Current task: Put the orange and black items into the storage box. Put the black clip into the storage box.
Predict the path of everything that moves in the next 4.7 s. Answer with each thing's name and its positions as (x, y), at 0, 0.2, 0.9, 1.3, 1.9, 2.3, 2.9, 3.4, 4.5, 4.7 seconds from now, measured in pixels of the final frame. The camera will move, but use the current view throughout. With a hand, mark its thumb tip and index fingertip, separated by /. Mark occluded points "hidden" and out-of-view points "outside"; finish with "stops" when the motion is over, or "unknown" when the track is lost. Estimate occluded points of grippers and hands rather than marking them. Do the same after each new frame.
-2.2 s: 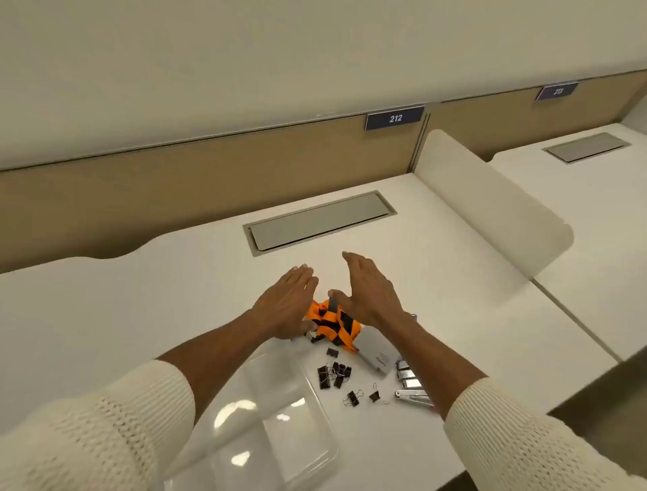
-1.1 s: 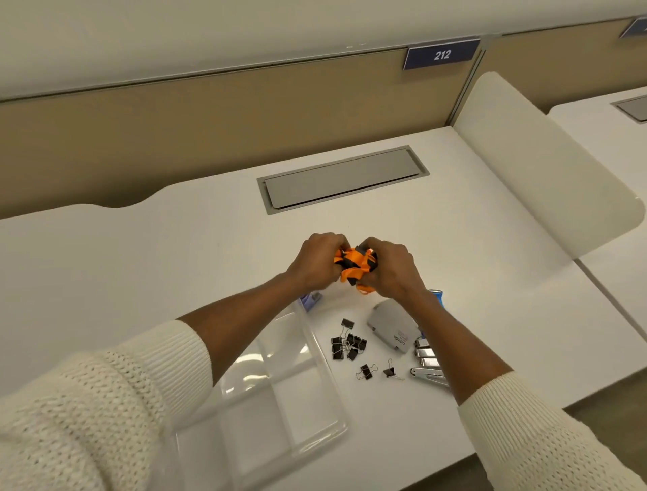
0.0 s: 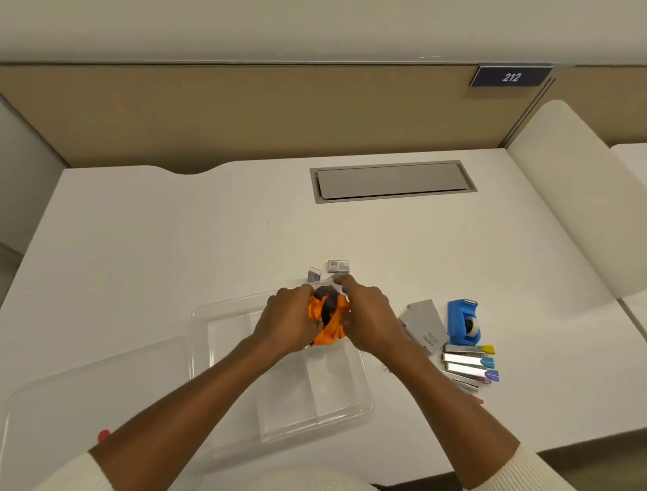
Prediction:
orange and black strap bundle: (328, 314) (322, 318) (313, 311) (313, 308) (321, 308) (331, 309) (337, 307) stops
bunch of black binder clips: (383, 334) (383, 334) (383, 334) (383, 334) (383, 334) (383, 334) (383, 334) (380, 335) (395, 322) (351, 312)
left hand: (321, 314)/(314, 297) (310, 321)/(315, 317) (326, 351)/(321, 339) (310, 345)/(315, 341) (307, 348)/(310, 335) (306, 349)/(314, 333) (360, 340)/(355, 313) (365, 340)/(381, 313) (380, 326)/(385, 312) (335, 320)/(345, 308)
right hand: (346, 316)/(337, 280) (335, 316)/(327, 312) (337, 338)/(329, 339) (332, 328)/(328, 328) (332, 321)/(330, 318) (338, 333)/(334, 333) (392, 370)/(420, 346) (371, 350)/(388, 324) (392, 326)/(394, 310) (350, 320)/(349, 298)

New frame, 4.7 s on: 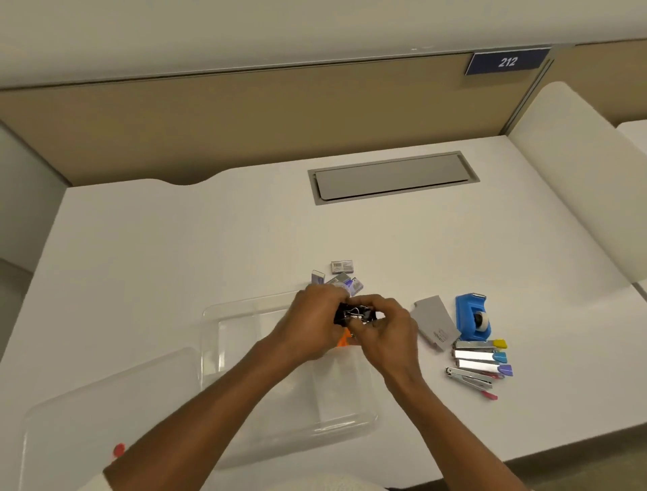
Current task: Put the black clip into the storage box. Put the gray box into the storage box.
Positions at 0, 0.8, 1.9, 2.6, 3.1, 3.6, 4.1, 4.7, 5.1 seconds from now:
bunch of black binder clips: (355, 314) (282, 337) stops
single black binder clip: (425, 366) (425, 366) (291, 327) hidden hidden hidden hidden hidden hidden
flat gray box: (436, 320) (436, 320) (436, 320) (429, 313) (424, 314) (423, 317) (321, 322) (168, 381) (183, 370)
flat gray box: (425, 326) (425, 326) (425, 326) (418, 320) (426, 330) (432, 334) (344, 347) (224, 344) (220, 348)
left hand: (339, 323)/(349, 310) (272, 345)/(268, 330) (267, 368)/(260, 361) (334, 340)/(327, 339) (419, 331)/(419, 326) (426, 329)/(411, 328) (317, 332)/(308, 328) (162, 385)/(159, 383) (173, 375)/(171, 369)
right hand: (354, 322)/(352, 300) (317, 329)/(308, 315) (289, 335)/(290, 324) (424, 326)/(440, 307) (430, 326)/(441, 298) (418, 314)/(431, 310) (347, 314)/(345, 318) (226, 328)/(227, 317) (229, 330)/(231, 330)

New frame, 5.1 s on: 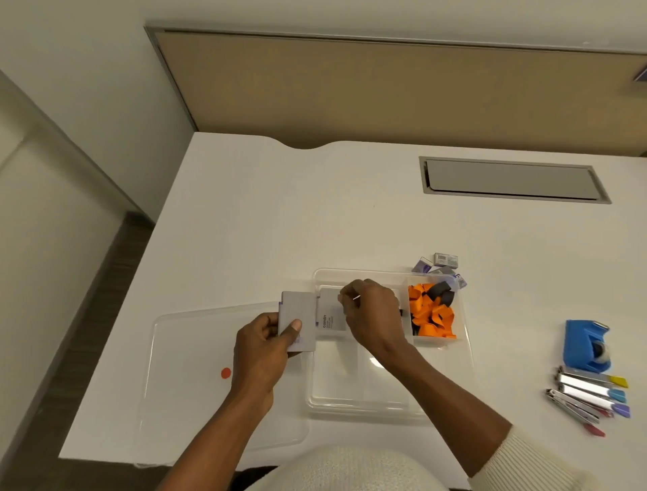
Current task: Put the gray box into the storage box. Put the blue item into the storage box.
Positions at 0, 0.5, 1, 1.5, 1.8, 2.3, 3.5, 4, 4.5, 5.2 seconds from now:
flat gray box: (298, 320) (346, 290) (326, 307) (333, 310) stops
small blue and white staple boxes: (453, 278) (453, 278) (453, 278) (453, 278) (453, 278) (457, 284) (527, 309) (498, 320) (355, 361) (321, 387)
small blue and white staple boxes: (445, 260) (445, 260) (445, 260) (445, 260) (445, 260) (434, 262) (453, 268) (448, 242) (327, 291) (288, 343)
left hand: (297, 322)/(293, 316) (312, 320)/(295, 313) (311, 335)/(304, 335) (328, 315)/(308, 312) (398, 277)/(384, 272) (425, 273)/(427, 262) (453, 274)/(452, 257) (461, 251)/(443, 240) (344, 297)/(325, 294) (302, 336)/(283, 339)
right hand: (344, 294)/(344, 295) (350, 293)/(369, 269) (342, 312)/(344, 308) (418, 288)/(410, 280) (465, 290)/(462, 265) (451, 297)/(445, 271) (535, 297)/(535, 293) (522, 301)/(486, 297) (359, 349)/(349, 339) (323, 387)/(319, 372)

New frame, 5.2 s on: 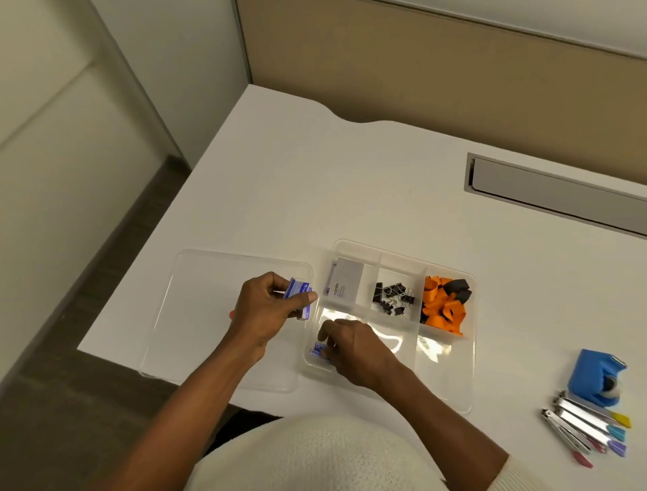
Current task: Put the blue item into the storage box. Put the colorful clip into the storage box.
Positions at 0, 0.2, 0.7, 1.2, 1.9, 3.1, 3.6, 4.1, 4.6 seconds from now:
small blue and white staple boxes: (299, 297) (303, 297) (321, 303) (327, 313) (322, 344) (338, 342) stops
pair of yellow- and blue-tipped staplers: (594, 414) (594, 414) (594, 414) (594, 414) (594, 414) (594, 414) (589, 409) (613, 427) (625, 435)
pink-tipped metal stapler: (567, 435) (567, 435) (567, 435) (567, 435) (567, 435) (567, 435) (567, 435) (575, 463) (571, 471)
purple-tipped metal stapler: (591, 431) (591, 431) (591, 431) (591, 431) (591, 431) (591, 431) (591, 431) (607, 454) (601, 462)
left hand: (315, 293)/(295, 294) (318, 294)/(299, 293) (336, 303)/(324, 303) (327, 302)/(324, 304) (305, 336)/(305, 333) (548, 400)/(532, 384) (573, 457)/(599, 427) (574, 461)/(592, 430) (573, 465)/(576, 442)
right hand: (322, 348)/(321, 334) (331, 345)/(322, 340) (335, 318)/(339, 298) (336, 316)/(337, 294) (337, 345)/(327, 340) (574, 408)/(579, 403) (601, 429)/(622, 415) (614, 442)/(640, 436) (612, 442)/(622, 429)

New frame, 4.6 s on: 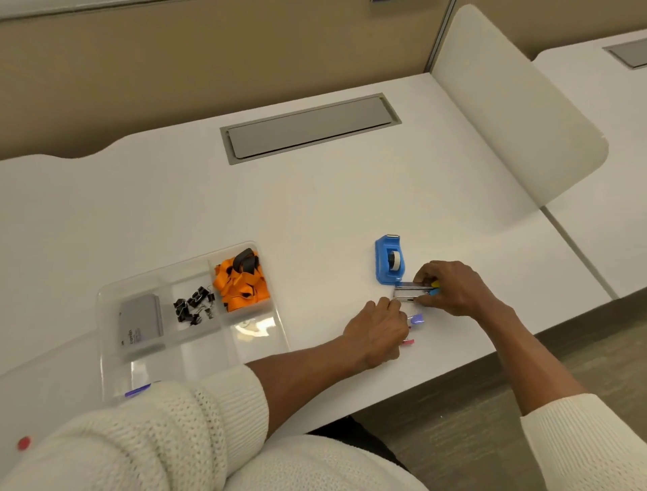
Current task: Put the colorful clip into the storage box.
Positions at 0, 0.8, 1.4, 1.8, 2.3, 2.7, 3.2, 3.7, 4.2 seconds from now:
pair of yellow- and blue-tipped staplers: (417, 290) (351, 303) (162, 364) (157, 366) (154, 385) (65, 409) stops
pink-tipped metal stapler: (405, 341) (290, 334) (98, 391) (92, 396) (107, 391) (118, 387) (139, 370) (158, 352) (185, 376)
purple-tipped metal stapler: (413, 321) (292, 307) (89, 367) (90, 369) (108, 366) (124, 363) (133, 371) (118, 367) (118, 371)
left hand: (395, 339)/(394, 319) (290, 329)/(292, 321) (99, 383)/(111, 370) (103, 385)/(104, 374) (121, 379)/(121, 372) (132, 375)/(141, 368) (131, 360)/(146, 369) (114, 360)/(128, 372) (114, 362)/(124, 373)
right hand: (415, 300)/(419, 285) (346, 308)/(354, 299) (173, 371)/(194, 359) (175, 369)/(196, 348) (184, 367)/(204, 364) (159, 343)/(160, 342) (152, 383)/(153, 361) (178, 350)/(195, 337) (194, 357)/(203, 331)

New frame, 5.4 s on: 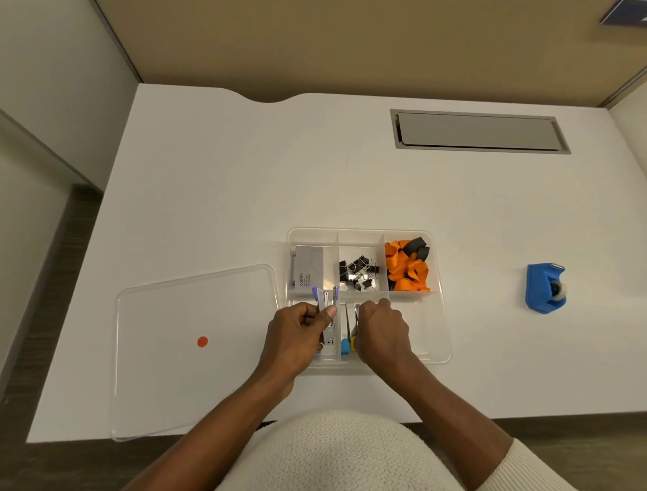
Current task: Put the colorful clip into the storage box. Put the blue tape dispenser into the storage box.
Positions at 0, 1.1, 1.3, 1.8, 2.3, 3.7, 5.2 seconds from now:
purple-tipped metal stapler: (327, 312) (372, 322) (390, 304) (370, 319) (369, 316) hidden (404, 333)
blue tape dispenser: (546, 288) (546, 288) (546, 288) (546, 288) (546, 288) (546, 288) (470, 315)
left hand: (331, 305)/(331, 316) (361, 336)/(372, 323) (351, 321)/(354, 319) (367, 329)/(367, 297) (374, 314)/(360, 286) (431, 309)/(410, 304) (406, 249)/(404, 253)
right hand: (359, 333)/(364, 316) (377, 318)/(376, 303) (391, 305)/(396, 288) (381, 309)/(379, 311) (365, 325)/(370, 316) (515, 306)/(521, 303) (469, 329)/(481, 323)

